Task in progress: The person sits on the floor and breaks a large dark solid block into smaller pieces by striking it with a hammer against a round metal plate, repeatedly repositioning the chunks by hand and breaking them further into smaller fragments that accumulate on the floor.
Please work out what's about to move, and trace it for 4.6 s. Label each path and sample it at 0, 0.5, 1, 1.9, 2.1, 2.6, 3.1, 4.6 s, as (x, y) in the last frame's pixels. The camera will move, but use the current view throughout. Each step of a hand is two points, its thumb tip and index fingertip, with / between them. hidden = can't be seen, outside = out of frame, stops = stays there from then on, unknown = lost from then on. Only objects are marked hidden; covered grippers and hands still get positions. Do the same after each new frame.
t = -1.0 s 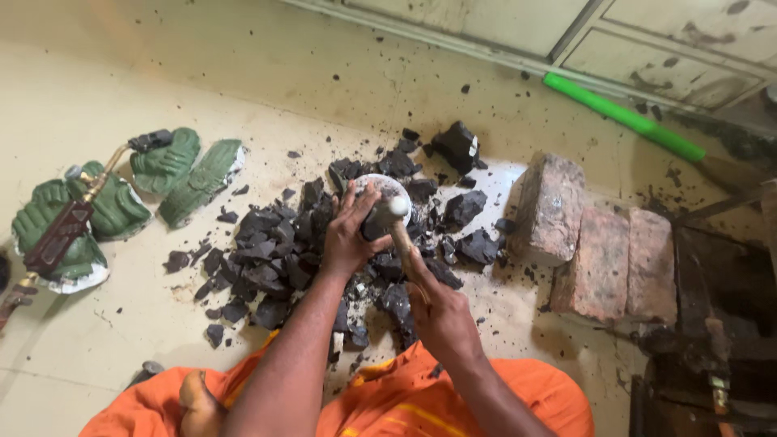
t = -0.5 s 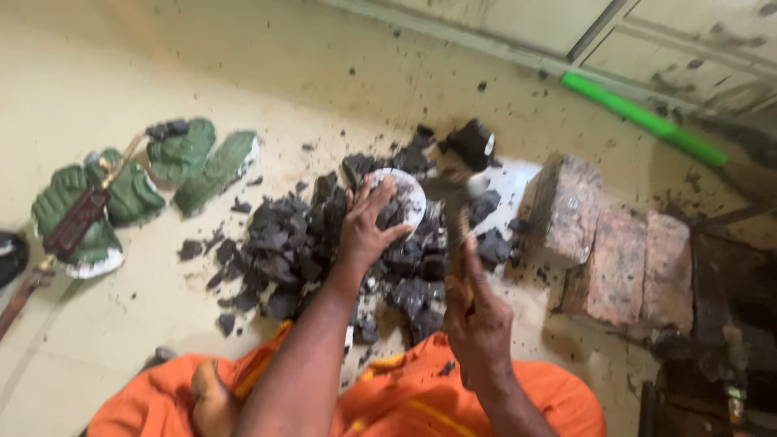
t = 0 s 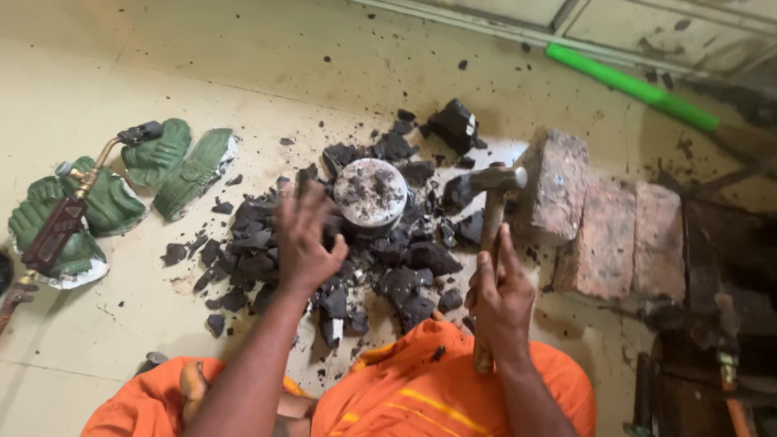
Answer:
wooden-handled hammer: (492, 237) (455, 248) (435, 248) (418, 225) (408, 225) (405, 226) (416, 236) (463, 246)
dark glossy chunk: (398, 285) (387, 277) (376, 211) (367, 199) (369, 205) (370, 206) (365, 209) (354, 183)
left hand: (348, 237)/(336, 198) (376, 282)/(373, 251) (381, 239)/(361, 199) (375, 221)/(354, 168) (386, 228)/(358, 171) (383, 231)/(358, 176) (384, 231)/(361, 182) (361, 189)/(358, 178)
right hand: (480, 261)/(500, 228) (448, 269)/(467, 233) (431, 272)/(447, 234) (413, 262)/(423, 219) (413, 267)/(418, 228) (409, 273)/(416, 230) (411, 275)/(422, 232) (452, 258)/(475, 226)

